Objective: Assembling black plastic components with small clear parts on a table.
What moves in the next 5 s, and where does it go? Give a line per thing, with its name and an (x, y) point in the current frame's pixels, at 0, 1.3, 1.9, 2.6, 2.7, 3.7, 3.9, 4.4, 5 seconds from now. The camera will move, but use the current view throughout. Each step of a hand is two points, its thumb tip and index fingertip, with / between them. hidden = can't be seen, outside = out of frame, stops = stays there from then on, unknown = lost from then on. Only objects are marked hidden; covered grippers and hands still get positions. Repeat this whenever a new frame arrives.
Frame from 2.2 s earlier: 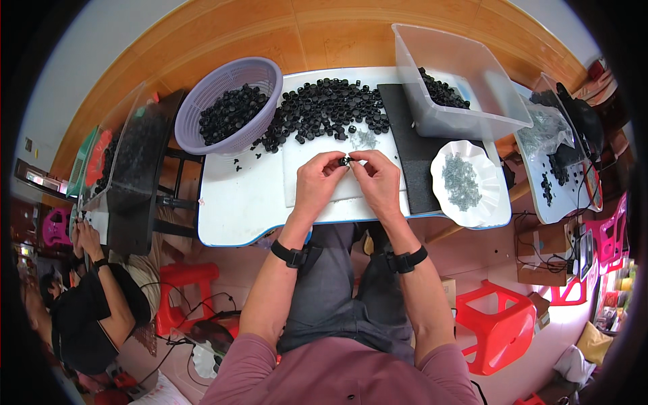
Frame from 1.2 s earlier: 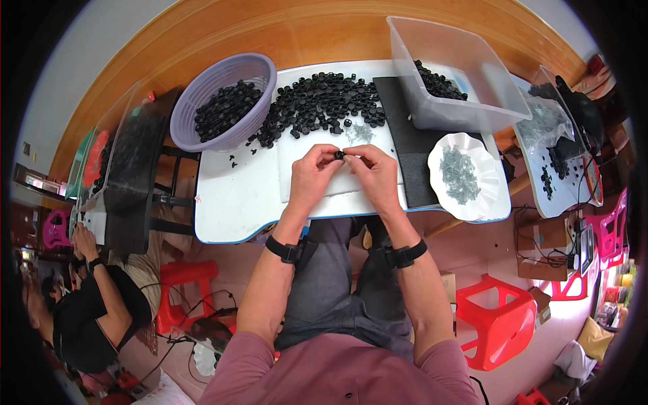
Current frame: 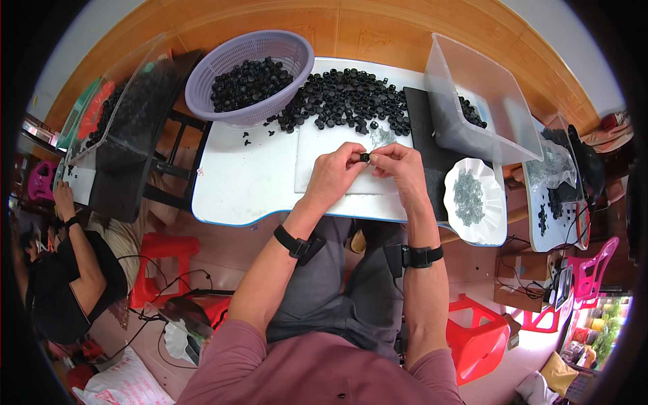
left hand: (364, 165)/(362, 151) (362, 164)/(359, 153) (362, 164)/(359, 154) (360, 163)/(359, 153) (361, 163)/(360, 154) (362, 162)/(364, 156) (363, 162)/(362, 155) (286, 81)/(282, 74) (353, 134)/(353, 127)
right hand: (372, 157)/(373, 155) (369, 158)/(369, 158) (368, 159)/(367, 158) (369, 163)/(363, 159) (372, 161)/(367, 156) (370, 161)/(371, 160) (373, 161)/(372, 159) (380, 154)/(380, 152) (393, 150)/(396, 151)

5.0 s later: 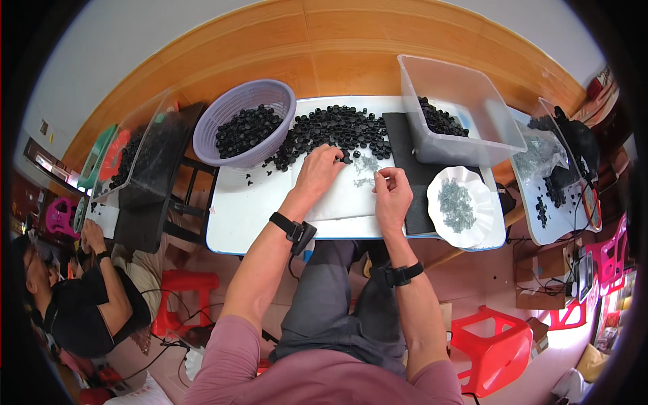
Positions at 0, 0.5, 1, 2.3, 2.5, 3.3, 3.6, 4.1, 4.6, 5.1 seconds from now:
black plastic cap: (339, 159) (346, 175) (350, 180) stops
small black plastic insert: hidden hidden (339, 181) (351, 191) (351, 191) (348, 187) (345, 186) (350, 188) (367, 179) (356, 182)
left hand: (341, 165)/(340, 158) (339, 178)/(339, 169) (341, 185)/(340, 176) (352, 197)/(350, 186) (352, 198)/(350, 187) (349, 191)/(347, 184) (346, 191)/(345, 182) (348, 193)/(348, 184) (348, 188)/(345, 174) (346, 189)/(343, 177)
right hand: (378, 174)/(381, 174) (358, 183)/(360, 173) (370, 180)/(371, 175) (362, 184)/(361, 179) (357, 186)/(357, 183) (356, 189)/(354, 183) (355, 188)/(351, 183) (355, 190)/(353, 184) (369, 180)/(368, 173) (358, 186)/(358, 178)

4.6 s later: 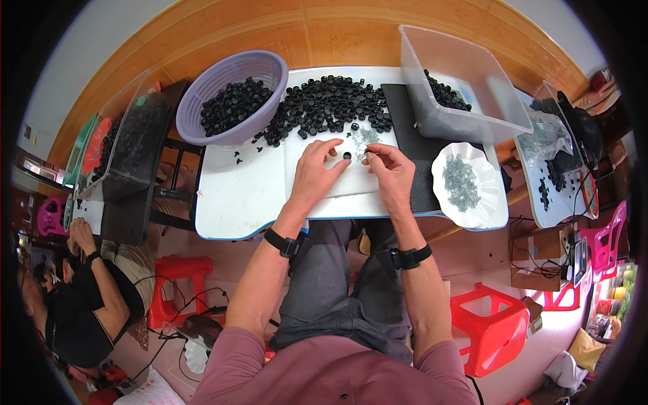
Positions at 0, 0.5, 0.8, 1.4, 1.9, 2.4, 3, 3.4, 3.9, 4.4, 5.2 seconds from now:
small black plastic insert: (367, 153) (354, 156) (353, 157) hidden hidden hidden hidden hidden hidden hidden hidden
left hand: (345, 162)/(342, 148) (344, 164)/(340, 151) (345, 165)/(342, 151) (346, 166)/(344, 153) (347, 166)/(344, 154) (347, 166)/(344, 155) (344, 167)/(342, 157) (344, 168)/(343, 158) (342, 163)/(344, 154) (342, 159)/(341, 152) (265, 92)/(259, 71)
right hand: (369, 155)/(367, 147) (357, 161)/(357, 152) (356, 160)/(356, 152) (354, 163)/(353, 156) (356, 161)/(355, 156) (356, 162)/(355, 155) (354, 163)/(351, 158) (354, 165)/(349, 159) (357, 168)/(345, 155) (365, 156)/(369, 141) (375, 152)/(375, 144)

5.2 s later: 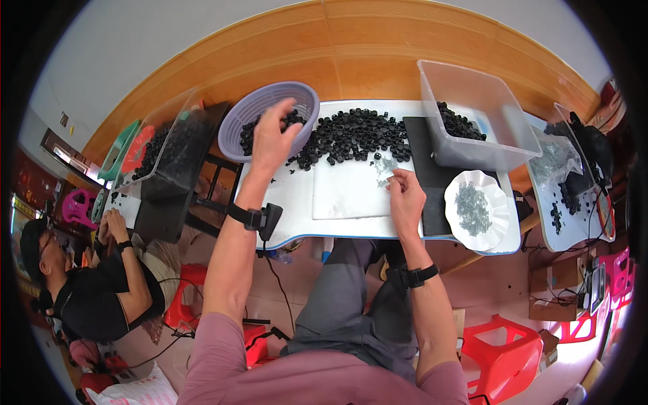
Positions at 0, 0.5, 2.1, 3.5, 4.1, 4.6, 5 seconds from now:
small black plastic insert: hidden (331, 162) (352, 185) (354, 187) (350, 186) (355, 184) (356, 188)
left hand: (298, 122)/(293, 103) (334, 167)/(330, 162) (351, 190)/(350, 181) (354, 192)/(353, 183) (352, 190)/(351, 182) (350, 189)/(351, 180) (353, 193)/(354, 184)
right hand: (394, 180)/(395, 173) (395, 180)/(395, 175) (395, 186)/(398, 183) (360, 186)/(361, 183) stops

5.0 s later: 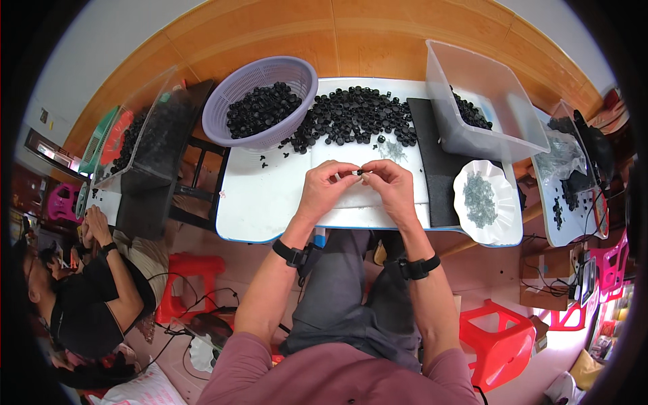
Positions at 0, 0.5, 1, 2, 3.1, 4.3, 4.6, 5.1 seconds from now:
small black plastic insert: (359, 172) (372, 164) (372, 161) (372, 161) (361, 169) hidden hidden hidden
black plastic cap: hidden hidden (324, 138) (341, 165) (356, 172) stops
left hand: (356, 178)/(357, 168) (355, 176)/(355, 164) (328, 143)/(325, 135) (341, 172)/(341, 164) (356, 178)/(353, 166) stops
right hand: (366, 175)/(364, 167) (371, 169)/(369, 162) (375, 164)/(374, 157) (374, 164)/(373, 157) (365, 172)/(364, 165) stops

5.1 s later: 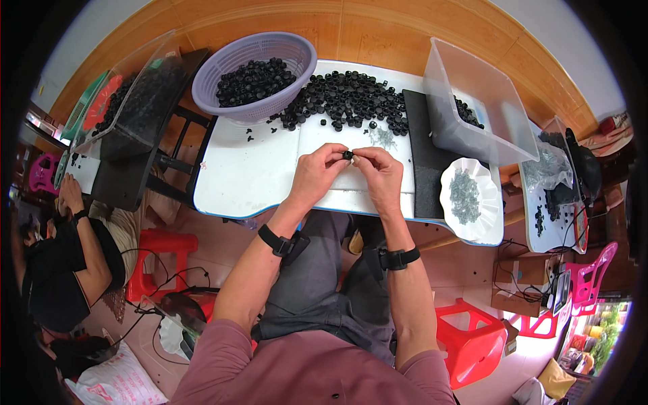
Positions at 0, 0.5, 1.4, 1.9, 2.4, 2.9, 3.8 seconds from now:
left hand: (345, 162)/(343, 149) (348, 161)/(344, 150) (346, 163)/(345, 151) (344, 162)/(344, 150) (343, 156)/(343, 148) (341, 155)/(341, 148) (318, 128)/(316, 119)

